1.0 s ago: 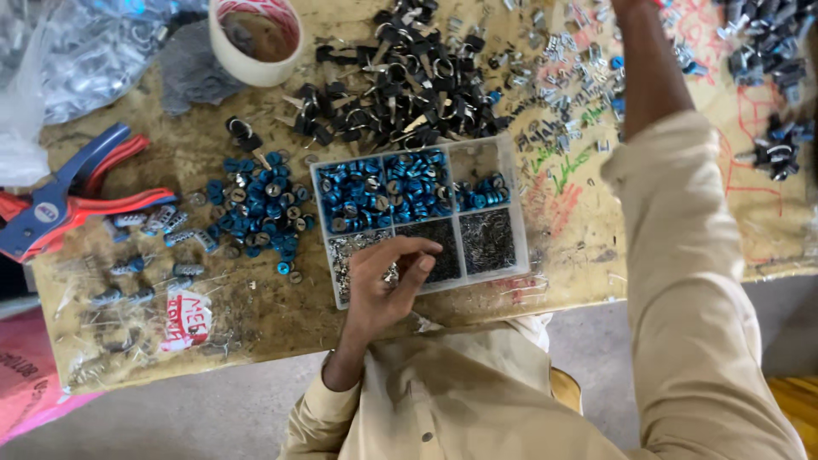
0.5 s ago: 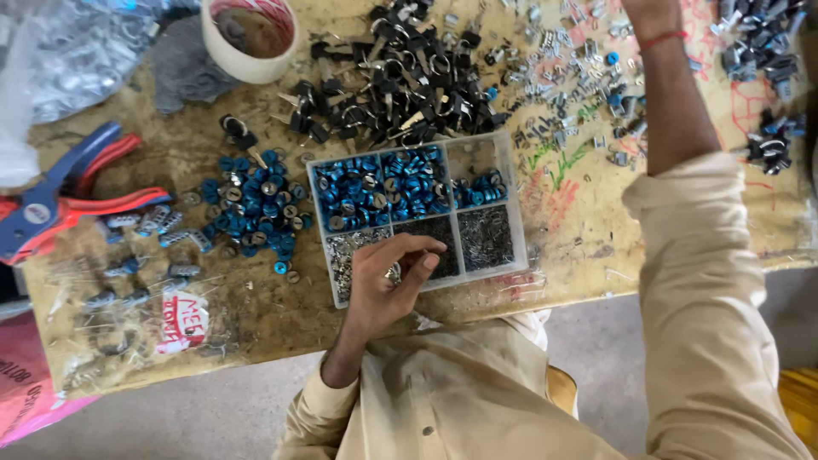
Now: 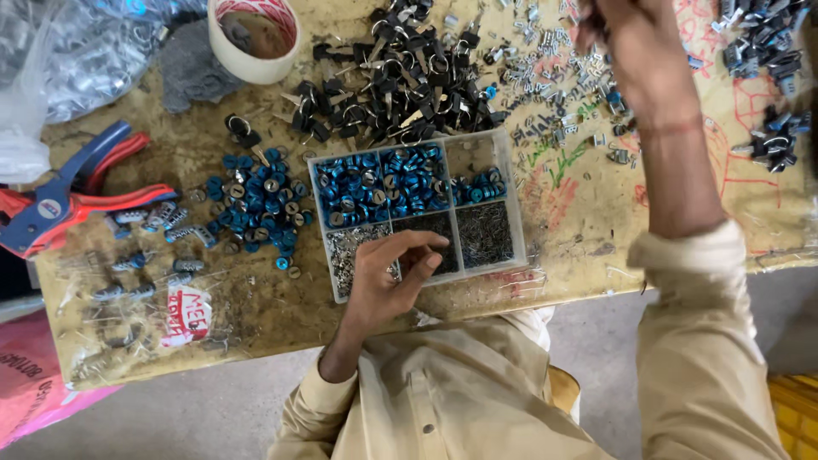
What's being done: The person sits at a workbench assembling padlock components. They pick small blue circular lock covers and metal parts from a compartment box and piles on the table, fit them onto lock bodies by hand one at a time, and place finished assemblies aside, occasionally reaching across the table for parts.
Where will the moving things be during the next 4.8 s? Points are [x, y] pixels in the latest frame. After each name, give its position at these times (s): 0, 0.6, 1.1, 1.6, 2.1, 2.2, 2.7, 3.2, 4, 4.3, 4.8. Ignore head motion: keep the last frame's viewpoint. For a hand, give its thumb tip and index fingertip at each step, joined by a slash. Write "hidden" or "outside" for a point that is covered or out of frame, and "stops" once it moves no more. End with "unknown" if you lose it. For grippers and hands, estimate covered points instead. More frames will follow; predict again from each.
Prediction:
blue-capped metal lock cylinder: hidden [508, 242] [655, 212] [590, 262] [478, 298] [467, 314] [505, 316] [502, 304] [490, 301] [491, 307] [480, 302]
black-headed keys on a ring: hidden [542, 257] [677, 237] [619, 277] [558, 302] [629, 288] [579, 275] [539, 286] [504, 287] [517, 298] [511, 302]
left hand: [437, 253]/[441, 235] [493, 249]/[495, 238] [564, 242]/[538, 245] [593, 269]/[601, 225] [479, 308]/[485, 299] [478, 312]/[485, 309] [498, 313]/[512, 308] [494, 299]/[506, 311] [483, 310]/[492, 273] [475, 316]/[493, 290] [476, 317]/[481, 283]

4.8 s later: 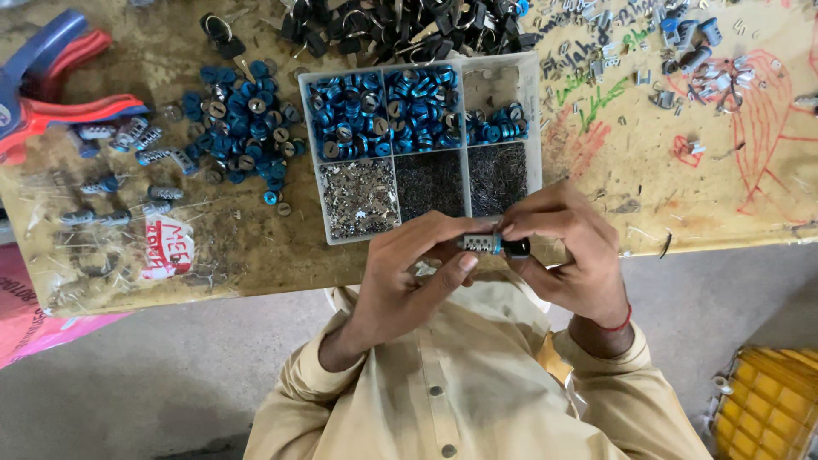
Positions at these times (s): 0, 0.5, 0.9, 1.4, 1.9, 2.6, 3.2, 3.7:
blue-capped metal lock cylinder: [482, 243] [461, 249] [450, 264] [448, 251] [462, 244] [440, 245] [447, 270] hidden
black-headed keys on a ring: [516, 245] [522, 246] [661, 194] [509, 287] [522, 241] [487, 258] [494, 284] hidden
left hand: [476, 259]/[485, 221] [460, 257]/[473, 235] [437, 266]/[460, 256] [447, 255]/[463, 240] [454, 254]/[474, 237] [450, 258]/[463, 229] [416, 239]/[445, 224] [429, 209]/[442, 193]
right hand: [512, 245]/[517, 225] [527, 264]/[501, 242] [632, 207]/[679, 159] [501, 265]/[511, 224] [492, 238]/[499, 170] [478, 249]/[486, 173] [485, 288]/[470, 265] [565, 59]/[543, 42]

